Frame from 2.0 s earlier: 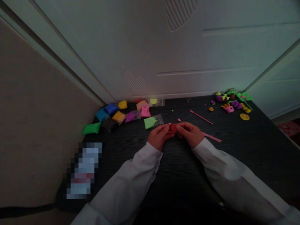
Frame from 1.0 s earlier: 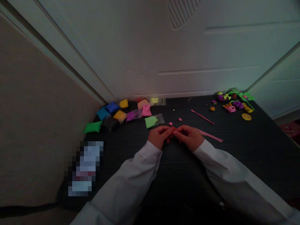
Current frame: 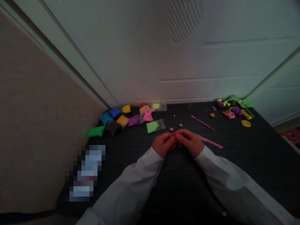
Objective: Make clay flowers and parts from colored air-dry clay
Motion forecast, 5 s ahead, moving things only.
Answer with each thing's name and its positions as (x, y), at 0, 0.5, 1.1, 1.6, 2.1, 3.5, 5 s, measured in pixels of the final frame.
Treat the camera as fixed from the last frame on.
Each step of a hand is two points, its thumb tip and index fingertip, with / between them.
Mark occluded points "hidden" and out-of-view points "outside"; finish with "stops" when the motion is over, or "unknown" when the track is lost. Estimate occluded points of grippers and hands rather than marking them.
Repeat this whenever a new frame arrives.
left hand: (177, 137)/(177, 141) (174, 136)/(176, 145) (174, 136)/(176, 143) (173, 134)/(176, 137) (175, 137)/(177, 139) (175, 136)/(175, 133) (176, 138)/(175, 135)
right hand: (176, 136)/(174, 136) (176, 136)/(176, 138) (175, 138)/(176, 141) (175, 139)/(176, 142) (177, 136)/(178, 140) (178, 134)/(177, 138) (178, 133)/(178, 134)

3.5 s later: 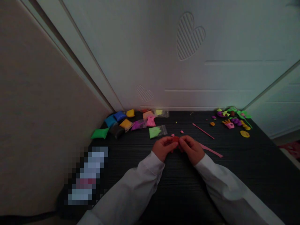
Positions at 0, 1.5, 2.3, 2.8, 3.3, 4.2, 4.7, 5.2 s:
left hand: (177, 142)/(177, 139) (178, 144)/(177, 141) (179, 144)/(178, 144) stops

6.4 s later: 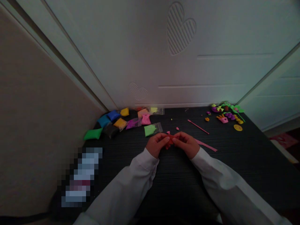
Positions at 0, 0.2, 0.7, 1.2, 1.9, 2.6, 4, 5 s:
red clay piece: (171, 137) (171, 137) (170, 138) (170, 137) (171, 138) (154, 134) (167, 137) (169, 136)
small purple clay piece: hidden hidden hidden hidden hidden hidden (183, 131) (175, 137)
left hand: (169, 138)/(171, 137) (170, 138)/(170, 137) (170, 140)/(171, 139) (170, 139)/(171, 138) (169, 137)/(170, 137) (153, 129)/(152, 133) (168, 136)/(167, 135) (171, 138)/(171, 134)
right hand: (172, 140)/(174, 139) (173, 138)/(175, 139) (171, 142)/(172, 141) (172, 140)/(173, 140) (172, 140)/(172, 141) (218, 108)/(219, 108) (182, 132)/(182, 132) (175, 139)/(175, 136)

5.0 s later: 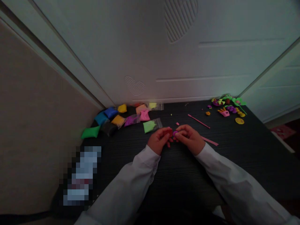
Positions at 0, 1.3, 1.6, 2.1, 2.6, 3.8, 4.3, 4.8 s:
red clay piece: (169, 133) (172, 135) (173, 136) (175, 134) (172, 131) (174, 134) stops
small purple clay piece: (175, 133) (173, 137) (174, 137) (175, 137) (172, 134) (174, 136) (174, 139) (173, 137)
left hand: (172, 135)/(171, 130) (175, 139)/(174, 137) (175, 139)/(174, 138) (174, 138)/(174, 135) (171, 135)/(166, 131) (174, 140)/(173, 134) (173, 137)/(171, 133) (171, 136)/(169, 131)

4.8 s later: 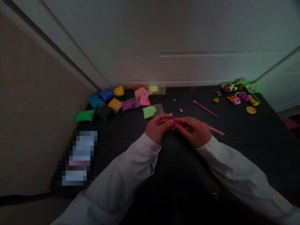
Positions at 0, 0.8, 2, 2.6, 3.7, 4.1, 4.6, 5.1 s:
right hand: (179, 128)/(174, 121) (184, 124)/(183, 120) (181, 122)/(175, 122) (178, 128)/(175, 118) (176, 129)/(175, 123) (184, 123)/(181, 113) (177, 129)/(172, 119) (179, 124)/(175, 121)

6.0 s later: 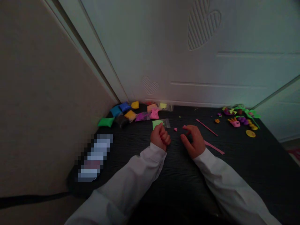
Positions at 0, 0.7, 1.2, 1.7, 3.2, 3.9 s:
red clay piece: hidden (181, 136) (200, 133) (196, 131) (180, 140) (179, 134)
left hand: (162, 124)/(160, 135) (168, 124)/(181, 125) (168, 123)/(180, 126) (174, 127)/(184, 130) (182, 139)/(183, 141) (179, 132)/(179, 131)
right hand: (183, 137)/(183, 128) (183, 136)/(180, 133) (203, 127)/(201, 130) (198, 128)/(194, 133) (178, 146)/(176, 131) (180, 140)/(179, 129)

